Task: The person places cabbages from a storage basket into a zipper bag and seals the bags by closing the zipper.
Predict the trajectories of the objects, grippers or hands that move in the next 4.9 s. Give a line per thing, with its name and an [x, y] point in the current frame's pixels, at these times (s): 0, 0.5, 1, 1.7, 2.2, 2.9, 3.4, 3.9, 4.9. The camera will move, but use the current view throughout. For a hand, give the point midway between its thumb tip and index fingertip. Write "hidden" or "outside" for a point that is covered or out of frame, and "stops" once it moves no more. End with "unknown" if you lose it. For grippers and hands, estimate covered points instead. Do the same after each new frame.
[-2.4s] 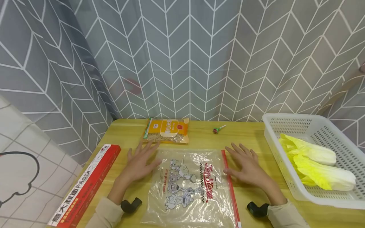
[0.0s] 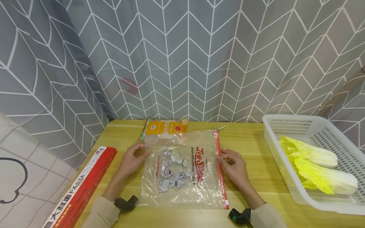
clear Toy Story zipper bag with red zipper: [184, 170] [179, 157] [175, 155] [170, 154] [167, 154] [163, 149] [162, 144] [162, 142] [160, 143]
left hand: [147, 150] [146, 151] [144, 149] [157, 151] [176, 170] [178, 167] [178, 173] [176, 167] [175, 165]
right hand: [217, 160] [213, 153] [206, 158] [200, 163] [198, 165] [202, 165] [203, 166] [203, 165] [257, 148]

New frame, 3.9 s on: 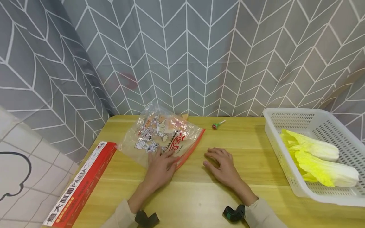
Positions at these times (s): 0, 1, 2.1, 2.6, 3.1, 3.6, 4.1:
right hand: [203, 159] [256, 142] [310, 150] stops

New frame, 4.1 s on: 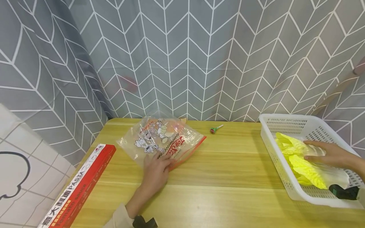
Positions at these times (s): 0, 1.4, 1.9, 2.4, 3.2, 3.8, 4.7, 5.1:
clear Toy Story zipper bag with red zipper: [161, 140] [157, 136] stops
yellow and white napa cabbage: [301, 147] [304, 150] [307, 146] [309, 143] [302, 120] [269, 114] [232, 120] [208, 134]
left hand: [170, 164] [164, 157] [162, 156] stops
right hand: [306, 151] [315, 154] unknown

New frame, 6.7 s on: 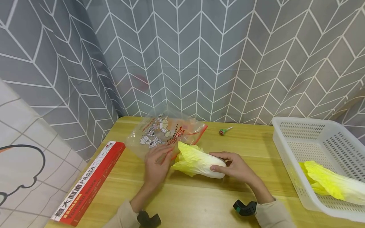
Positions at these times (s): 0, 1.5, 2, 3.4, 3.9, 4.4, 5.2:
yellow and white napa cabbage: [199, 161] [196, 159] [194, 160] [204, 147] [201, 150] [194, 153] [188, 156]
left hand: [171, 151] [168, 149] [165, 148] [169, 152] [168, 150] [165, 149] [163, 147]
right hand: [210, 162] [206, 160] [203, 164] [214, 150] [213, 152] [204, 157] [196, 162]

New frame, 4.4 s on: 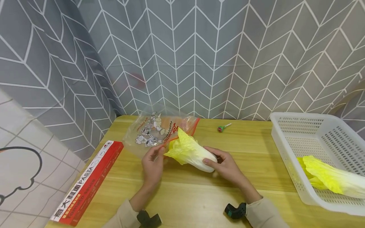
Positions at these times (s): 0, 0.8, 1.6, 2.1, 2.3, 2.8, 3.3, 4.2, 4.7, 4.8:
yellow and white napa cabbage: [192, 151] [186, 154] [185, 157] [189, 153] [194, 149] [188, 149] [193, 141] [189, 145] [187, 139] [187, 138]
left hand: [163, 147] [160, 146] [159, 144] [160, 145] [163, 146] [163, 145] [171, 147] [174, 150] [176, 151] [178, 152]
right hand: [202, 155] [194, 160] [194, 161] [198, 156] [203, 149] [196, 154] [200, 145] [198, 155] [196, 150] [196, 149]

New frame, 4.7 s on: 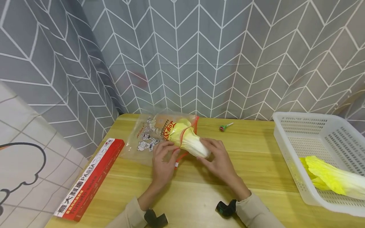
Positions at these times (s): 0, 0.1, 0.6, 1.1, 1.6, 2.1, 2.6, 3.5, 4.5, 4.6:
clear Toy Story zipper bag with red zipper: [161, 135] [162, 134] [181, 124] [174, 124] [181, 124] [173, 127] [187, 123] [177, 121] stops
yellow and white napa cabbage: [189, 138] [189, 137] [207, 134] [188, 136] [193, 129] [184, 136] [202, 126] [182, 132] stops
right hand: [197, 149] [197, 148] [209, 147] [197, 147] [200, 144] [192, 148] [207, 141] [191, 145] stops

